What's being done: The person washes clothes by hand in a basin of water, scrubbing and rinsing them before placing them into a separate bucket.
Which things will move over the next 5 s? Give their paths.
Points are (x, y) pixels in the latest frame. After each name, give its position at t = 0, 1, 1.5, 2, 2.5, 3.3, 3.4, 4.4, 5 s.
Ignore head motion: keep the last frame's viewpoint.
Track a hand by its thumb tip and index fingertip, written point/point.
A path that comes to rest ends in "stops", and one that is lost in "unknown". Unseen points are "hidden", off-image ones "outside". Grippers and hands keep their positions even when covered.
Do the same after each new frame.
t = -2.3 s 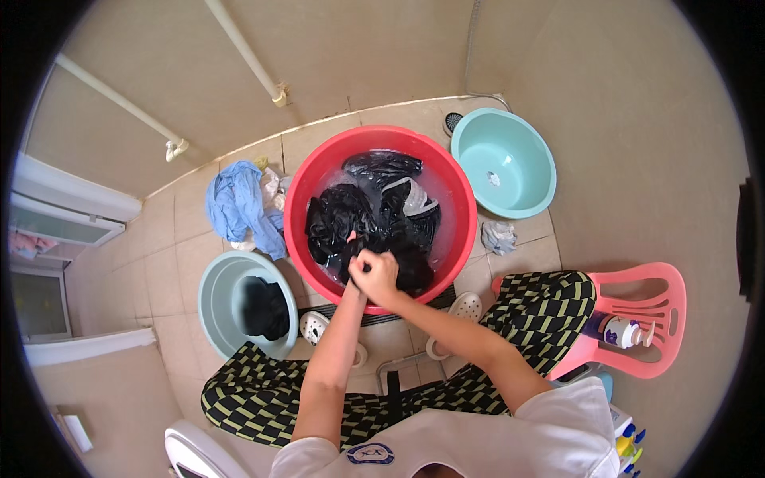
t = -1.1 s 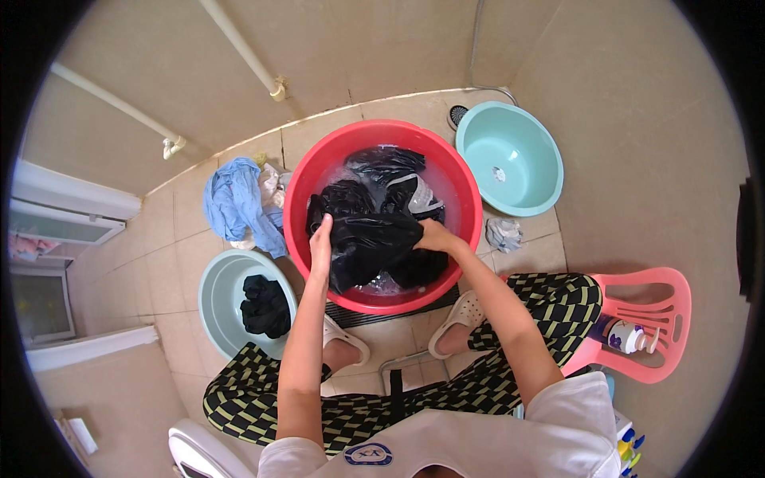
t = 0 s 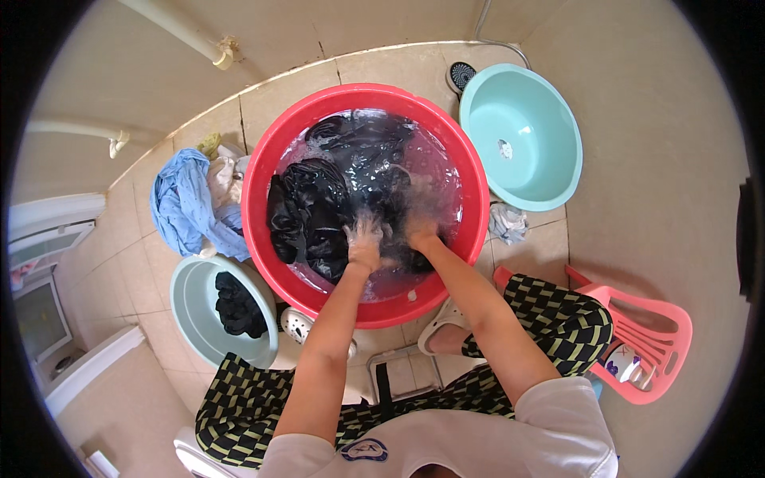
black shorts with gray waistband: (388, 209) (392, 220) (377, 247) (369, 252) (421, 203) (368, 250) (387, 245) (381, 262) (342, 227)
left hand: (392, 265)/(382, 224) (384, 258)/(371, 220) (389, 276)/(339, 231) (422, 249)/(326, 220) (308, 203)/(305, 192) (338, 266)/(353, 242) (350, 270)/(368, 243) (393, 333)/(307, 282) (267, 222)/(295, 196)
right hand: (406, 220)/(412, 204) (405, 224)/(411, 201) (391, 232)/(377, 203) (379, 360)/(365, 317) (589, 247)/(572, 198) (430, 234)/(390, 209) (430, 232)/(392, 206) (445, 203)/(399, 193) (381, 244)/(375, 184)

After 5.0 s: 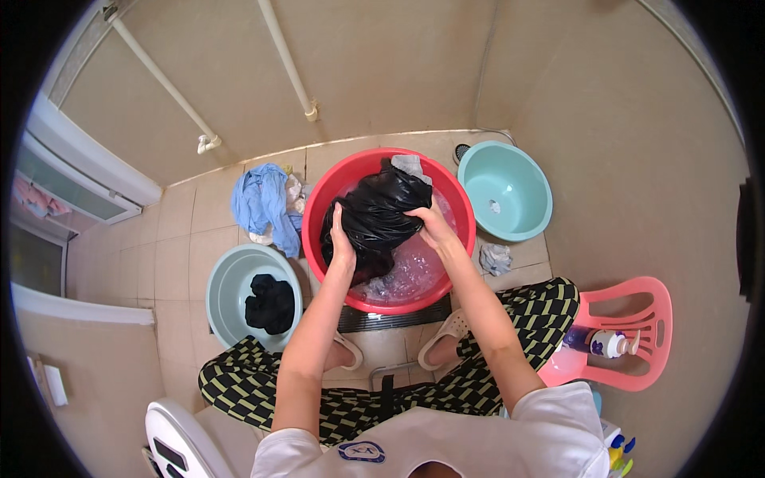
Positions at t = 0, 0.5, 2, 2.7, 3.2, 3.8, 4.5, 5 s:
black shorts with gray waistband: (382, 213) (365, 214) (370, 221) (281, 231) (221, 287) (257, 299) (267, 290) (267, 290)
black garment: (329, 243) (329, 243) (329, 243) (329, 243) (329, 243) (329, 243) (329, 243) (358, 222)
left hand: (335, 205)/(353, 200) (353, 179)/(369, 180) (376, 180)/(388, 190) (287, 184)/(305, 189) (214, 261)/(228, 263) (243, 301)/(236, 303) (308, 217)/(305, 208) (365, 250)/(353, 228)
right hand: (406, 212)/(405, 185) (376, 241)/(362, 191) (394, 255)/(354, 236) (307, 263)/(277, 238) (247, 293)/(223, 262) (282, 298)/(280, 272) (346, 233)/(344, 227) (392, 251)/(403, 232)

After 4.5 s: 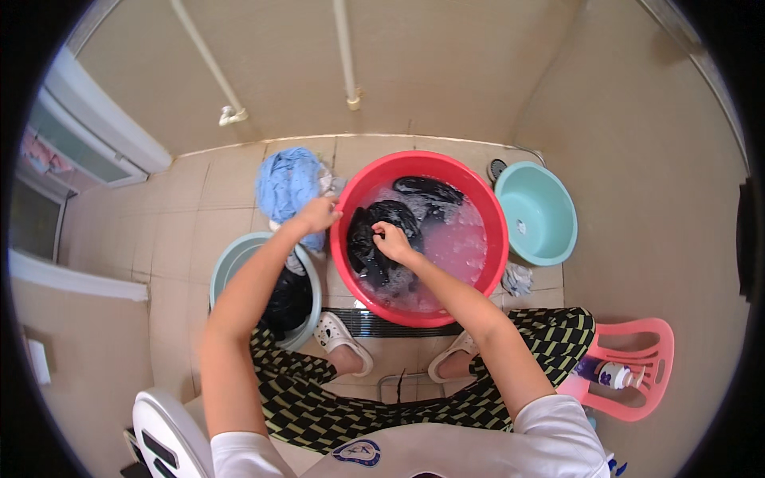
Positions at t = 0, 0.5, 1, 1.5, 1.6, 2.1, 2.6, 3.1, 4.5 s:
gray underwear: hidden hidden hidden hidden hidden hidden hidden (404, 250) (426, 249)
black garment: (382, 237) (386, 240) (395, 262) (419, 267) (422, 265) (421, 260) (422, 262) (446, 240) (446, 240)
left hand: (339, 214)/(335, 203) (389, 255)/(378, 229) (420, 296)/(414, 277) (379, 261)/(378, 250) (392, 271)/(392, 253) (397, 296)/(398, 277) (393, 255)/(386, 234) (384, 260)/(379, 254) (378, 265)/(406, 228)
right hand: (375, 235)/(374, 228) (416, 259)/(427, 240) (423, 275)/(429, 268) (457, 257)/(456, 244) (442, 262)/(443, 244) (439, 286)/(435, 273) (448, 289)/(446, 283) (429, 265)/(427, 257) (453, 227)/(450, 232)

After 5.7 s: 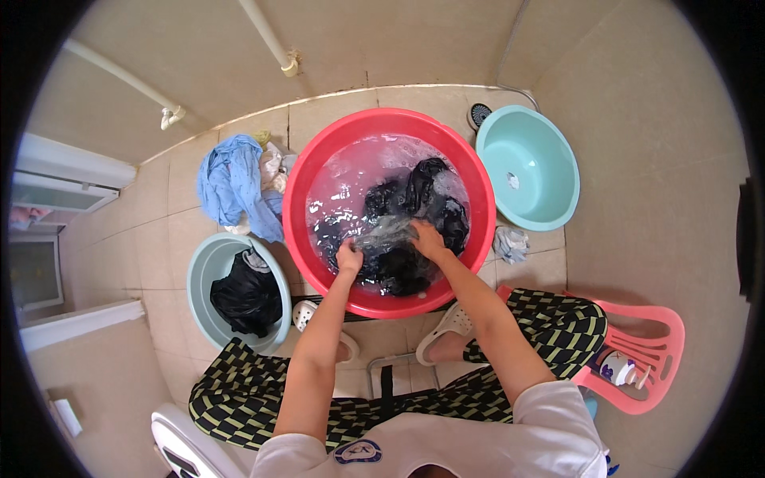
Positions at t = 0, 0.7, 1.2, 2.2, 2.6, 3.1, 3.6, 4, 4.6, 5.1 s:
gray underwear: (385, 235) (374, 238) (382, 241) (387, 249) (378, 254) (366, 250) (388, 251) (386, 245) (376, 248) (384, 242)
left hand: (357, 250)/(354, 238) (366, 230)/(381, 227) (380, 244)/(372, 235) (370, 232)/(389, 229) (370, 252)/(358, 237) (345, 250)/(357, 247) (369, 231)/(385, 231) (379, 254)/(364, 244) (356, 241)/(373, 240) (365, 231)/(372, 230)
right hand: (410, 241)/(410, 224) (363, 234)/(374, 225) (399, 243)/(406, 230) (394, 221)/(398, 222) (393, 250)/(388, 240) (339, 257)/(346, 255) (395, 223)/(402, 229) (400, 244)/(400, 232) (342, 260)/(353, 259) (393, 223)/(398, 224)

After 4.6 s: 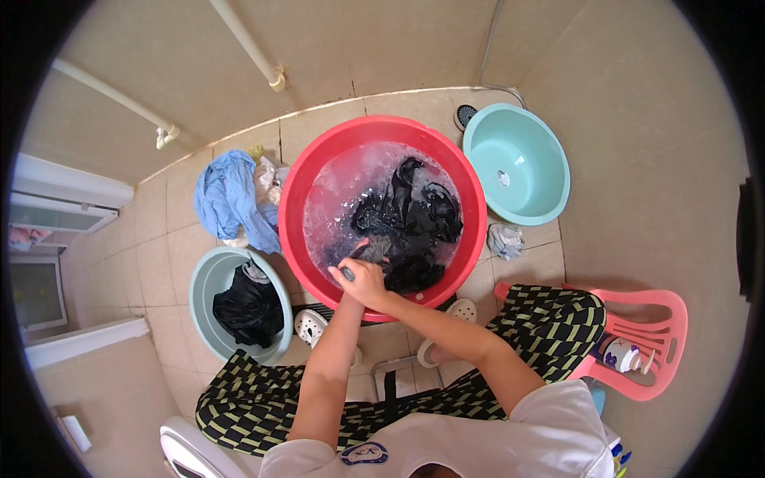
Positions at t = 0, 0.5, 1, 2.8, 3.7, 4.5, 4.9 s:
left hand: (347, 250)/(364, 247) (355, 239)/(363, 238) (356, 245)/(376, 243) (364, 243)/(381, 238) (353, 249)/(376, 245) (370, 245)/(365, 252) (356, 244)/(379, 241)
right hand: (334, 269)/(345, 267) (382, 229)/(388, 229) (369, 246)/(374, 242) (364, 241)/(374, 244) (347, 267)/(356, 260) (389, 254)/(390, 243) (375, 247)/(378, 243)

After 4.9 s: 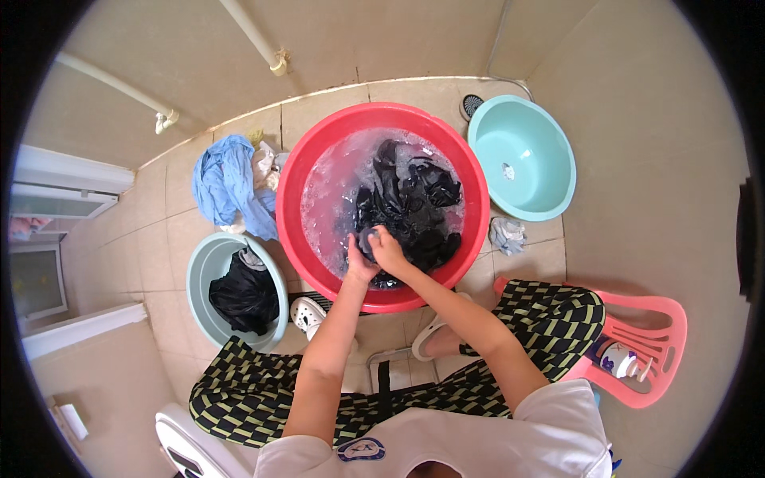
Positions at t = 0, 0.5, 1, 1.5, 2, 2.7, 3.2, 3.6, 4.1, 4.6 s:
gray underwear: (369, 243) (379, 248) (377, 244) (361, 250) (372, 237) (394, 247) (349, 248) (252, 271) stops
left hand: (350, 233)/(374, 230) (354, 230)/(385, 226) (345, 235)/(375, 226) (333, 226)/(368, 226) (354, 212)/(371, 206) (378, 230)/(388, 230) (327, 230)/(332, 229) (234, 260)/(243, 258) (247, 280)/(226, 273) (263, 292)/(257, 278)
right hand: (370, 236)/(373, 231) (386, 219)/(380, 224) (381, 215)/(384, 214) (353, 275)/(357, 245) (355, 244)/(355, 230) (400, 227)/(396, 232) (342, 224)/(338, 227) (237, 255)/(239, 256) (263, 278)/(249, 255) (279, 283)/(261, 271)

